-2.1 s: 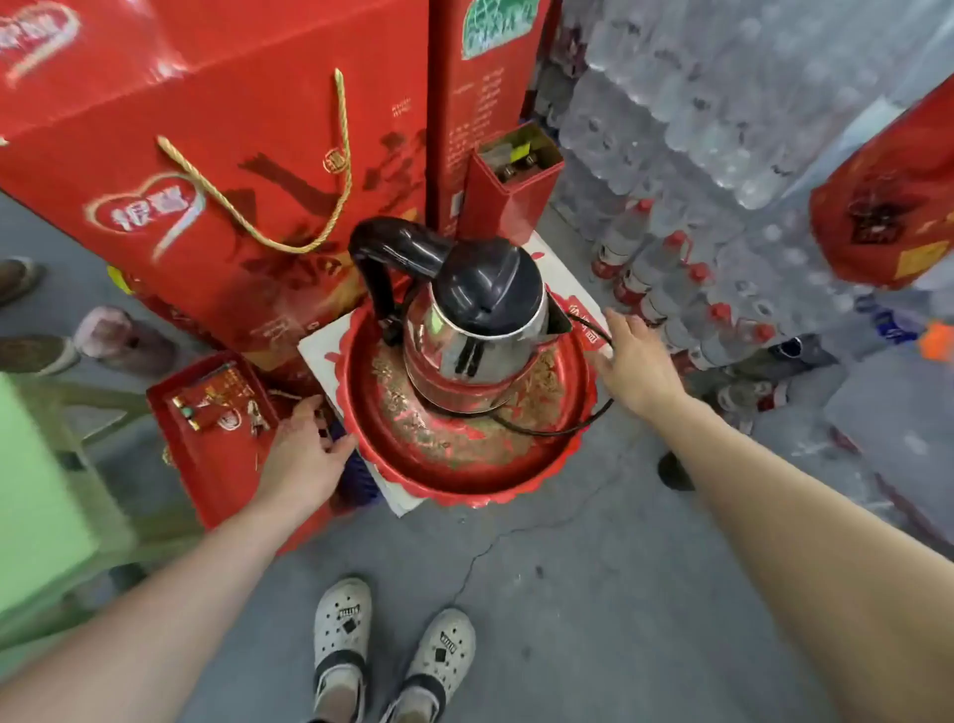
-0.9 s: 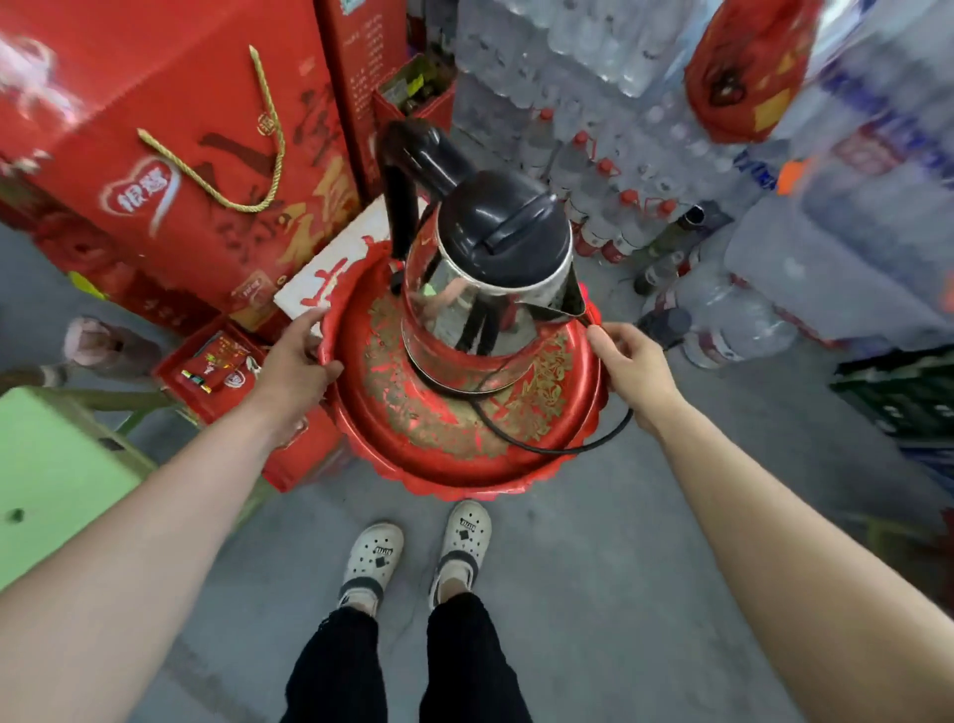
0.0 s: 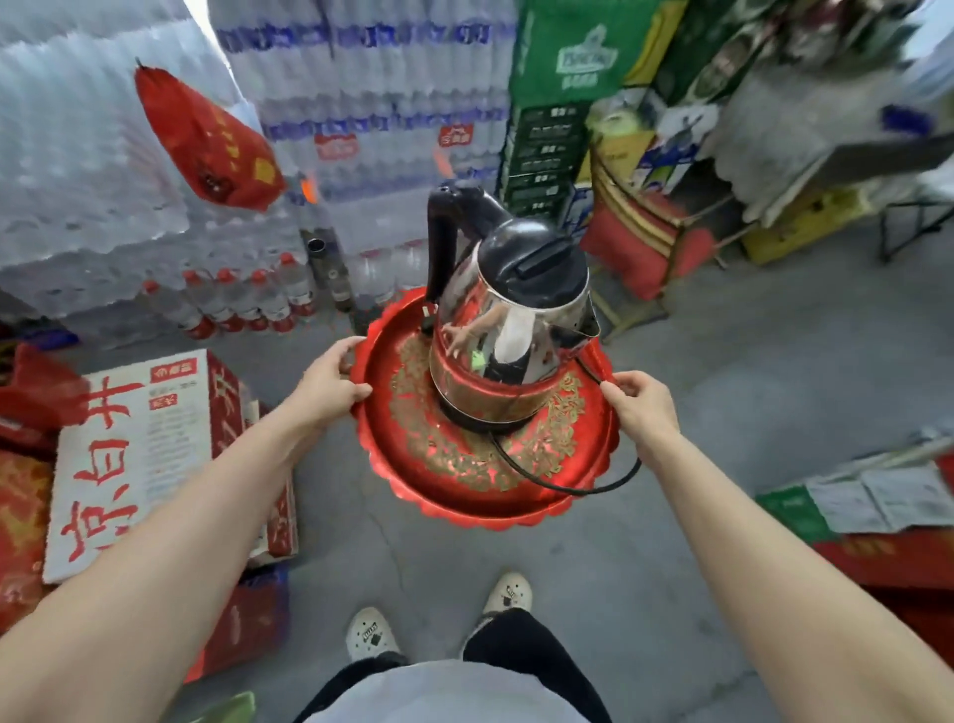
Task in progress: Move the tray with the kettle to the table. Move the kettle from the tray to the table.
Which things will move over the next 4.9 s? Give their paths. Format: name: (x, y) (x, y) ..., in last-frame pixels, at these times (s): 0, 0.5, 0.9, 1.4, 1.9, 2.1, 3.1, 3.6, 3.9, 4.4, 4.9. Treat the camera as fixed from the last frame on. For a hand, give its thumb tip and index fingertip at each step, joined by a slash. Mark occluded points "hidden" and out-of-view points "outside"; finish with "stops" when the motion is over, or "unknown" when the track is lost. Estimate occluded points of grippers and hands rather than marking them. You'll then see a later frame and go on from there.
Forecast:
round red tray: (484, 417) (707, 356) (817, 289) outside outside outside outside (912, 79) (898, 81) stops
steel electric kettle with black handle: (504, 321) (753, 277) (869, 226) outside outside outside outside (899, 62) (883, 67) (928, 33) (953, 14)
black kettle base with cord: (486, 419) (709, 356) (818, 288) outside outside outside hidden hidden hidden hidden hidden
left hand: (364, 395)/(369, 343) (608, 307)/(619, 270) (739, 234)/(756, 209) (886, 183)/(900, 161) outside outside (946, 76)/(938, 63) (882, 85)/(869, 73) (874, 93)/(857, 84) (903, 30)/(900, 7) (920, 24)/(912, 15)
right hand: (602, 382)/(604, 382) (823, 353)/(822, 353) (926, 302)/(924, 306) outside outside outside outside (927, 65)/(922, 69) (908, 64)/(904, 68) (948, 37)/(942, 26) outside

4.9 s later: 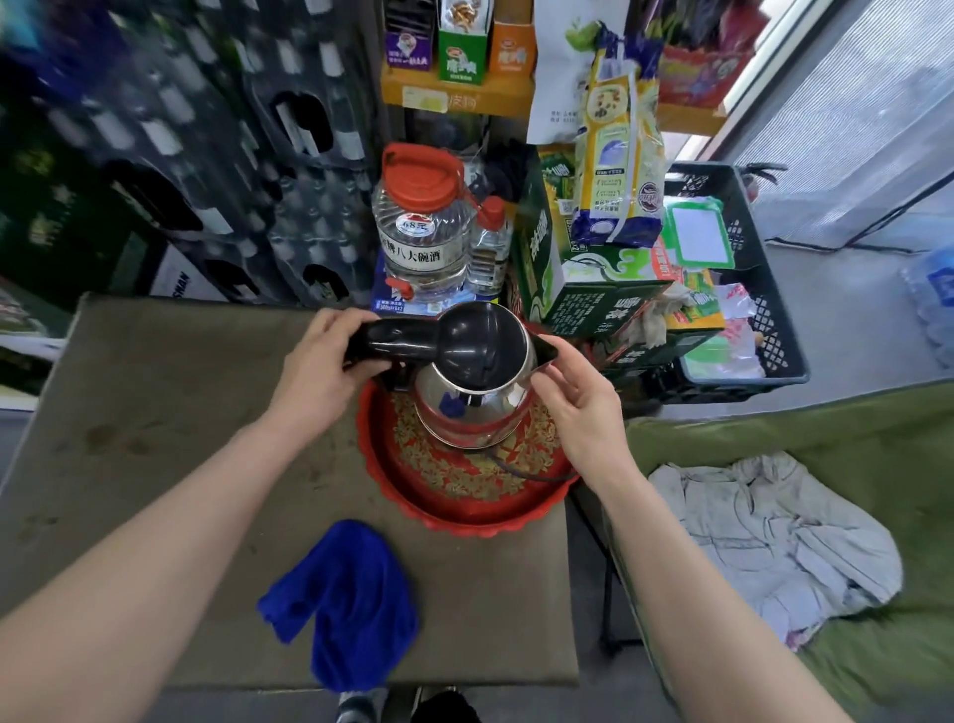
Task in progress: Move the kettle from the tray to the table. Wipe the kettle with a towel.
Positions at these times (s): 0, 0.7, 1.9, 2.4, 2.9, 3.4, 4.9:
steel electric kettle with black handle: (471, 376) outside hidden hidden hidden hidden hidden
blue towel: (347, 599) (347, 599) (277, 621) outside outside hidden hidden
left hand: (387, 362)/(382, 321) outside outside outside outside unknown
right hand: (537, 377)/(533, 335) (224, 493)/(192, 447) (258, 630)/(313, 577) outside unknown

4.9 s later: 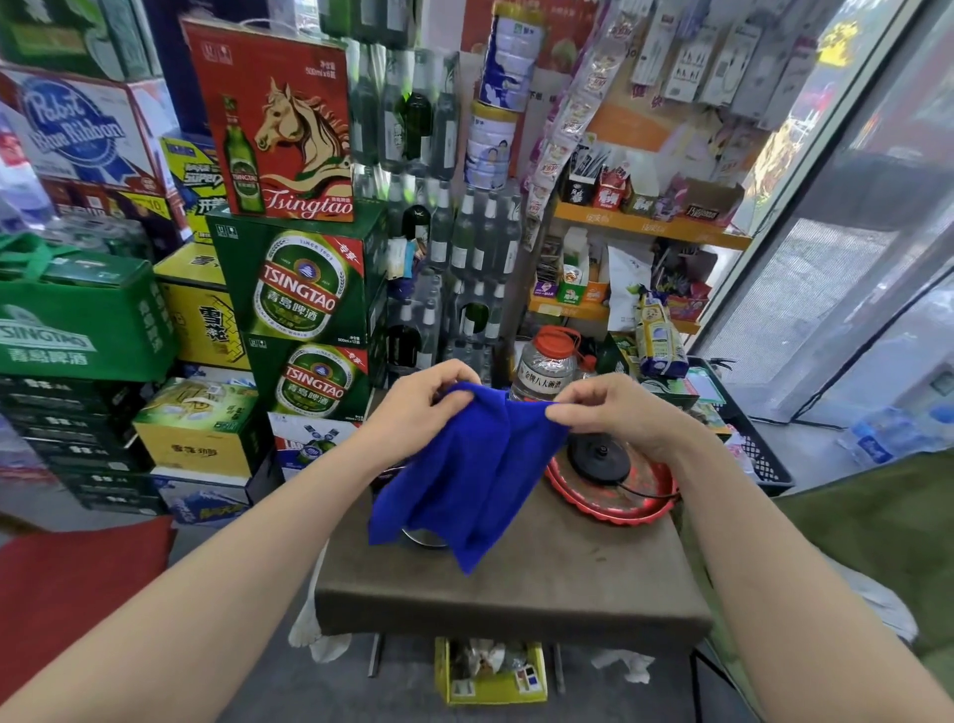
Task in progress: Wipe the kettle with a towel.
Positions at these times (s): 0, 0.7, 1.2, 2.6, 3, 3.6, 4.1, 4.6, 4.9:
steel electric kettle with black handle: (417, 529) (417, 529) (417, 529) (417, 529) (417, 529) (417, 529) (417, 529) (417, 529) (440, 414)
blue towel: (471, 470) (485, 469) (481, 438) (492, 411) (499, 427) (513, 412) (500, 457) (486, 542) (453, 490)
left hand: (469, 393)/(482, 395) (485, 442)/(471, 438) (467, 394)/(441, 397) (447, 344)/(477, 337) (394, 378)/(410, 368) (498, 412)/(513, 387) (485, 437)/(482, 447) (400, 502)/(384, 462) (398, 493)/(385, 474)
right hand: (547, 412)/(553, 423) (541, 390)/(527, 381) (553, 394)/(544, 390) (516, 418)/(504, 415) (547, 448)/(547, 449) (503, 375)/(505, 390) (531, 421)/(524, 385) (488, 533)/(492, 503) (451, 495)/(462, 462)

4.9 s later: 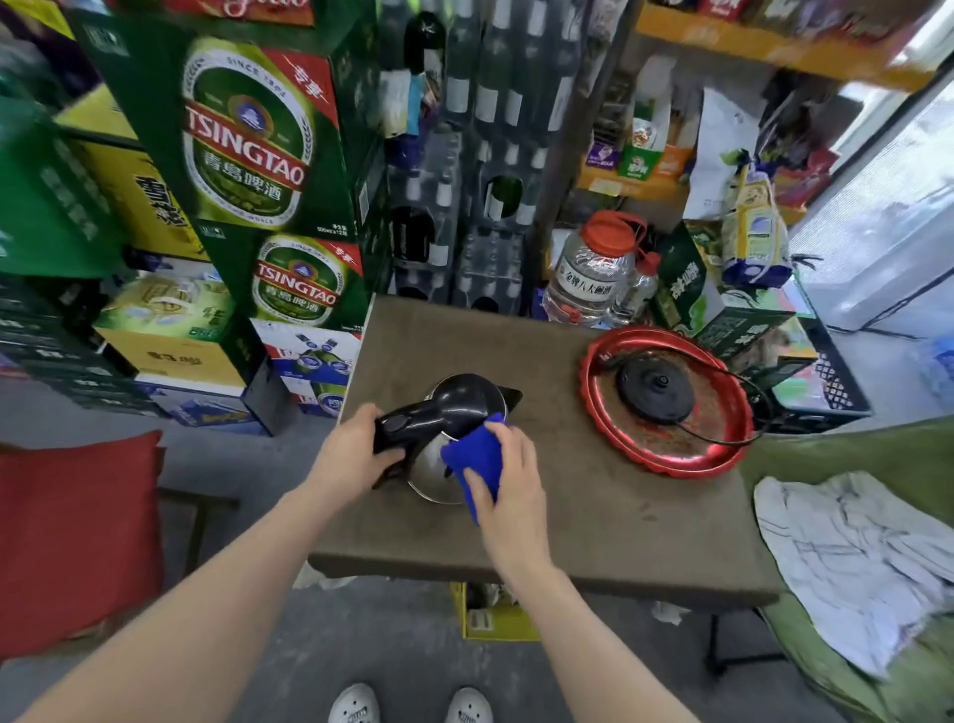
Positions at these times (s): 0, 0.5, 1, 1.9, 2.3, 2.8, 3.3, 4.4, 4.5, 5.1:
steel electric kettle with black handle: (453, 435) (464, 427) (555, 261) (733, 90) (725, 154) (716, 154) (703, 166) (726, 149) (708, 152) (740, 222)
blue towel: (474, 462) (483, 350) (532, 124) outside outside outside outside outside outside (800, 149)
left hand: (400, 453)/(383, 427) (445, 327)/(413, 347) outside/(409, 16) unknown
right hand: (472, 469)/(487, 422) (457, 371)/(480, 313) (535, 80)/(555, 10) outside outside outside outside outside outside outside/(837, 55)

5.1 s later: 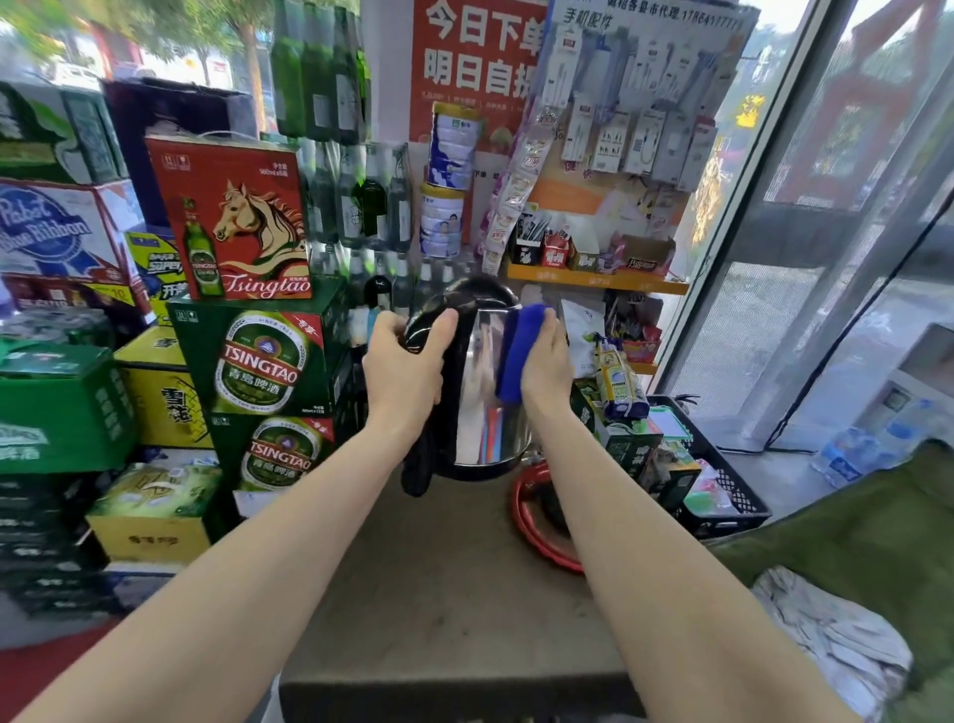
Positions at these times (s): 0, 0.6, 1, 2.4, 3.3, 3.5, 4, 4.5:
steel electric kettle with black handle: (477, 380) (491, 482) (518, 526) (503, 568) (501, 393) (491, 359) (520, 292) (515, 315)
blue towel: (519, 352) (505, 523) (536, 595) (393, 600) (474, 403) (465, 384) (493, 275) (507, 303)
left hand: (450, 311)/(417, 339) (487, 465)/(460, 481) (517, 554)/(505, 552) (397, 585)/(387, 597) (520, 460)/(506, 397) (505, 432)/(493, 369) (533, 309)/(512, 242) (552, 340)/(538, 276)
right hand: (546, 312)/(527, 319) (533, 499)/(536, 493) (547, 575)/(553, 574) (487, 600)/(507, 601) (530, 352)/(536, 370) (523, 323)/(531, 344) (574, 215)/(570, 246) (603, 227)/(589, 264)

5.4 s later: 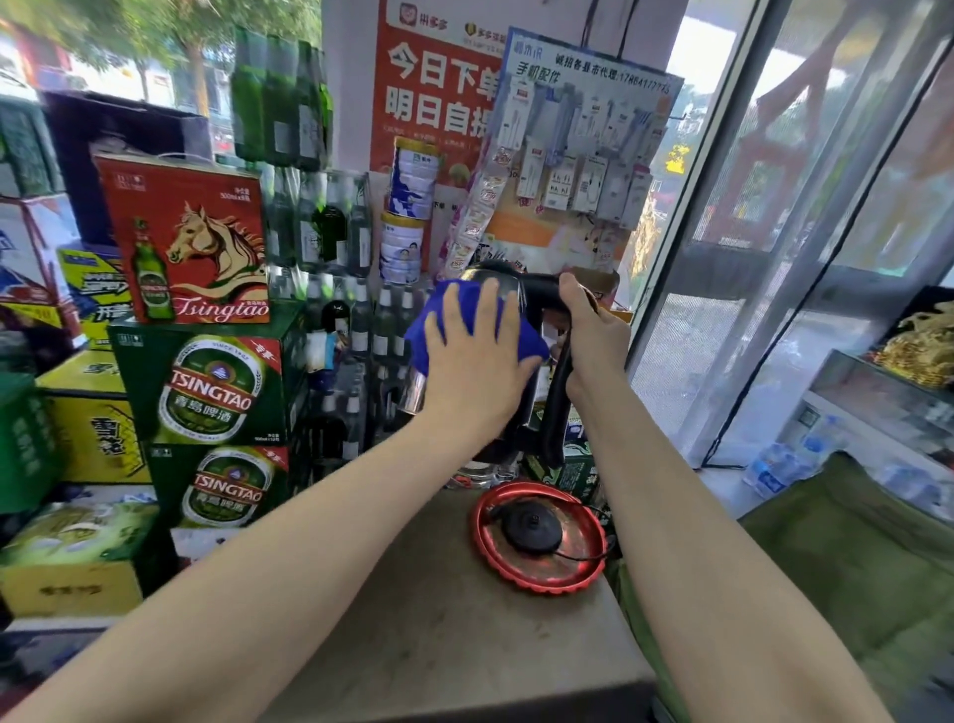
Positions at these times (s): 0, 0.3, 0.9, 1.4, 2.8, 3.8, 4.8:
steel electric kettle with black handle: (480, 361) (479, 380) (496, 363) (496, 357) (465, 384) (476, 409) (483, 455)
blue towel: (470, 323) (476, 317) (475, 378) (474, 366) (449, 394) (483, 348) (461, 383)
left hand: (534, 353)/(500, 293) (492, 299)/(456, 276) (503, 381)/(466, 336) (482, 347)/(441, 323) (511, 417)/(467, 358) (503, 340)/(481, 303) (451, 363)/(438, 370)
right hand: (554, 276)/(544, 301) (550, 286)/(542, 314) (581, 288)/(575, 319) (581, 279)/(569, 309) (527, 320)/(523, 314) (557, 335)/(550, 348) (533, 385)/(533, 383)

